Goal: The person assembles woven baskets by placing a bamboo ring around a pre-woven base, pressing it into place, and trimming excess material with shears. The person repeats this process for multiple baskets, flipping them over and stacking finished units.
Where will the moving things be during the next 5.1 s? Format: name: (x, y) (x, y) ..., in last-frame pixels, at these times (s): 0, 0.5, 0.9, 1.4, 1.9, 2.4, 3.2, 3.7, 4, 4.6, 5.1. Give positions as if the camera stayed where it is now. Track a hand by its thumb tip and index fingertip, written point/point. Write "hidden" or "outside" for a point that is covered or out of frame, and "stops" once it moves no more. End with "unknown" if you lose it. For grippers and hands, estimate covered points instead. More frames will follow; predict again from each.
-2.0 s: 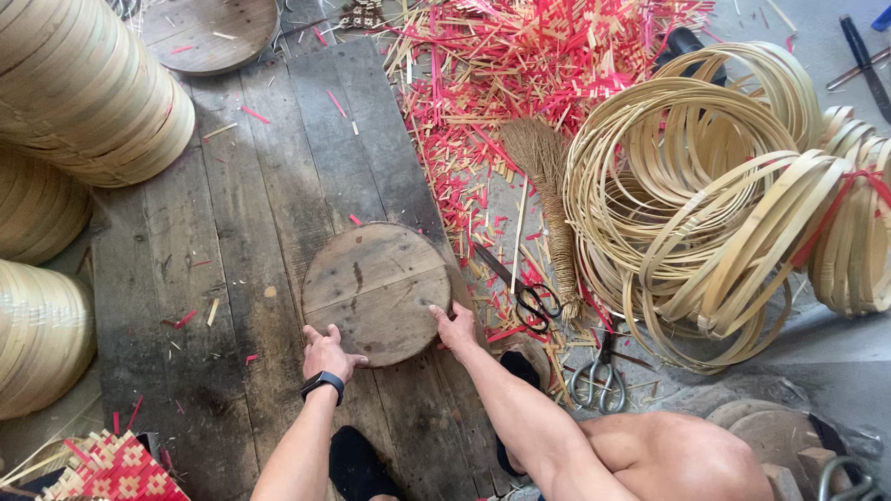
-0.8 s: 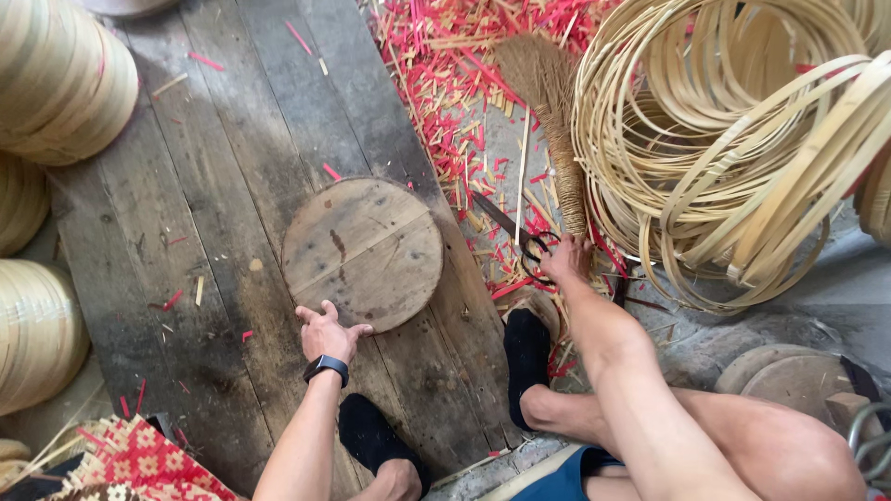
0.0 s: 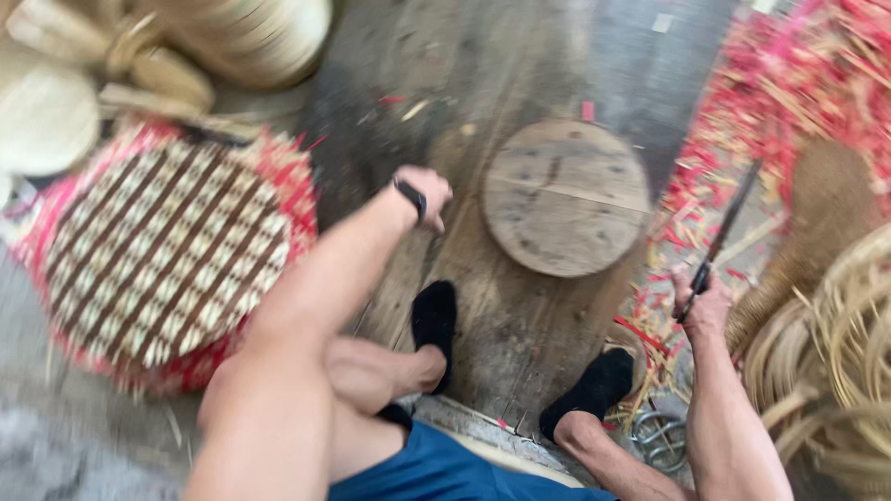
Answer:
black-handled shears: (713, 253) (424, 281) (368, 350) (303, 384) (290, 388) (382, 288) (707, 343) (671, 344) stops
brown patterned woven base: (167, 252) (175, 282) (127, 304) (169, 298) (169, 298) (169, 298) (32, 197) (528, 181) (543, 225) (546, 229) (558, 240)
left hand: (439, 233)/(439, 202) (261, 330)/(220, 293) (207, 352)/(189, 344) (219, 419)/(207, 419) (227, 421)/(224, 421) (219, 439)/(211, 426) outside (504, 289)/(516, 271) (508, 255)/(511, 227) (462, 219)/(457, 215) (455, 229)/(450, 219)
right hand: (674, 271)/(681, 283) (430, 301)/(455, 291) (393, 362)/(413, 339) (306, 400)/(351, 379) (291, 411)/(335, 370) (391, 321)/(418, 298) (667, 341)/(709, 380) (665, 289)/(629, 279) (612, 267)/(618, 262) (613, 270)/(620, 265) (653, 297)/(677, 295)

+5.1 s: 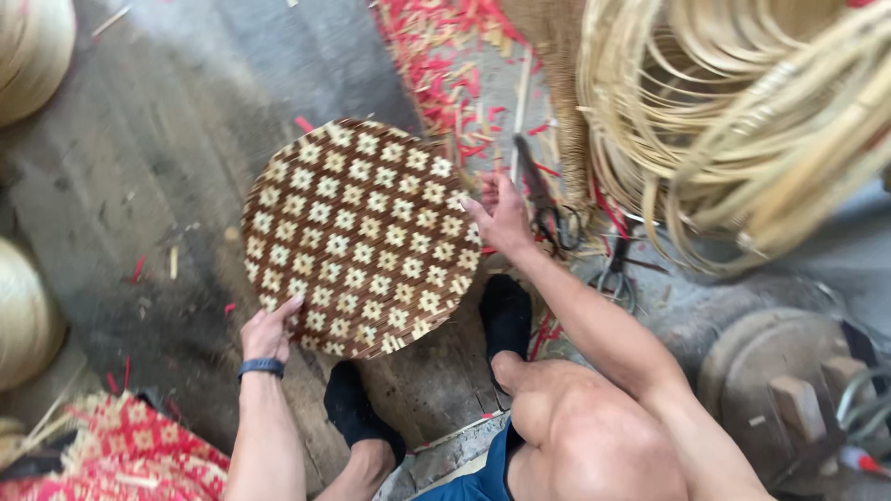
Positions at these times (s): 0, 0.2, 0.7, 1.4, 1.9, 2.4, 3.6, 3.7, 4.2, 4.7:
black-handled shears: (542, 199) (542, 199) (542, 199) (684, 343) outside outside (524, 192) stops
thin bamboo ring: hidden hidden hidden hidden hidden hidden hidden hidden (870, 129) outside
left hand: (298, 304)/(288, 298) (300, 295)/(285, 291) (295, 289)/(238, 296) (280, 303)/(230, 312) (268, 312)/(215, 330) (266, 315)/(216, 333) (264, 314)/(219, 332) (266, 314)/(221, 330) (258, 307)/(214, 319) (277, 293)/(230, 288)
right hand: (468, 201)/(484, 178) (701, 212)/(733, 206) (571, 239)/(575, 235) (669, 358)/(678, 354) outside outside (650, 235)/(670, 238) (722, 240)/(763, 248) (768, 240)/(774, 237) outside

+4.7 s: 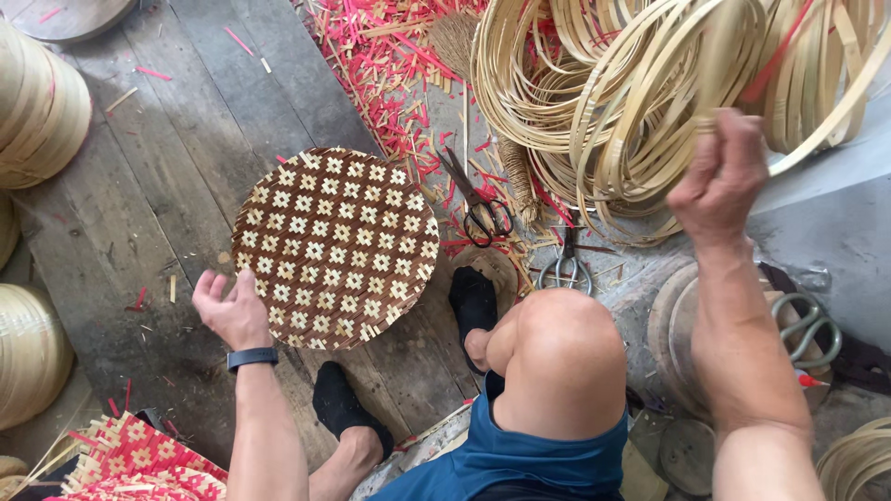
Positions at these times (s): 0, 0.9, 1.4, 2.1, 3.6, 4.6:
thin bamboo ring: (794, 77) (337, 213) (376, 258) (403, 289) (383, 231) (316, 191)
left hand: (246, 272)/(207, 273) (204, 268)/(232, 262) (264, 236)/(288, 254) (264, 224)/(334, 267) (252, 243)/(295, 271) (175, 259)/(209, 267)
right hand: (715, 117)/(705, 111) (337, 122)/(351, 84) (292, 224)/(343, 179) (311, 253)/(335, 227) (373, 109)/(417, 136) (428, 107)/(414, 95)

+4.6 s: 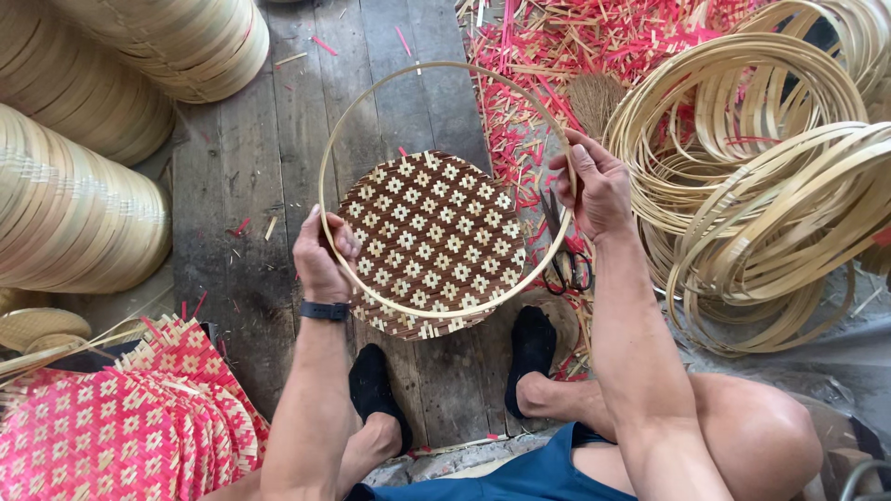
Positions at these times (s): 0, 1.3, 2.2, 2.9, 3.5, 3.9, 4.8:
thin bamboo ring: (447, 189) (488, 300) (516, 262) (501, 215) (411, 154) (378, 143) (421, 200)
left hand: (308, 206)/(332, 223) (390, 162)/(421, 232) (402, 196)/(418, 231) (384, 221)/(411, 251) (285, 222)/(315, 244) (282, 229)/(311, 250) (280, 211)/(306, 242)
right hand: (575, 148)/(563, 134) (410, 231)/(463, 209) (462, 174)/(514, 180) (568, 107)/(588, 145) (560, 155)/(523, 160) (506, 203)/(484, 242) (568, 152)/(520, 170)

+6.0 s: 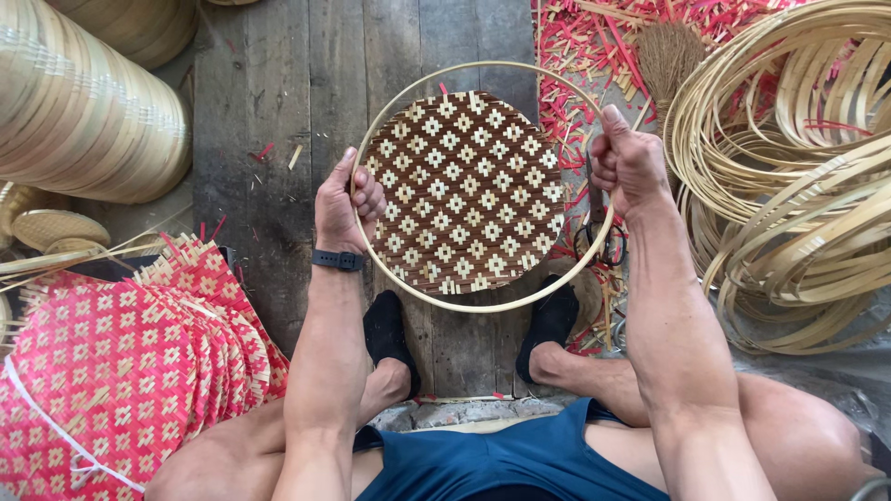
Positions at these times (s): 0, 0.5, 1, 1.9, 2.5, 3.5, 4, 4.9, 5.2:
thin bamboo ring: (483, 185) (502, 140) (483, 196) (487, 219) (468, 182) (460, 185) stops
left hand: (345, 149)/(355, 183) (500, 233)/(489, 217) (355, 166)/(377, 186) (349, 161)/(357, 188) (329, 153)/(336, 179) (382, 205)/(374, 199) (379, 207)/(378, 206) (379, 214)/(372, 210) (378, 211)/(370, 205)
right hand: (610, 107)/(603, 151) (635, 96)/(604, 102) (605, 121)/(590, 102) (554, 145)/(544, 120) (607, 130)/(608, 170) (540, 186)/(546, 178) (541, 191)/(545, 185) (540, 198)/(544, 191) (515, 195)/(536, 170)

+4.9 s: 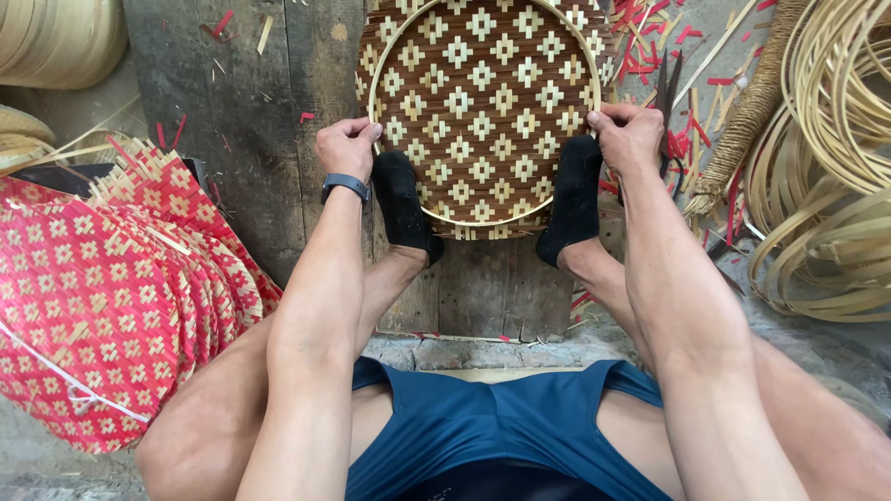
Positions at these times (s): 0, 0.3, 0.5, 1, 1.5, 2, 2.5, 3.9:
left hand: (376, 127)/(367, 119) (375, 124)/(364, 114) (413, 42)/(399, 20) unknown
right hand: (593, 117)/(600, 107) (560, 120)/(598, 84) (476, 234)/(456, 157) (475, 210)/(453, 153) (446, 218)/(459, 145) (443, 211)/(454, 158) (505, 16)/outside (566, 17)/(559, 55)

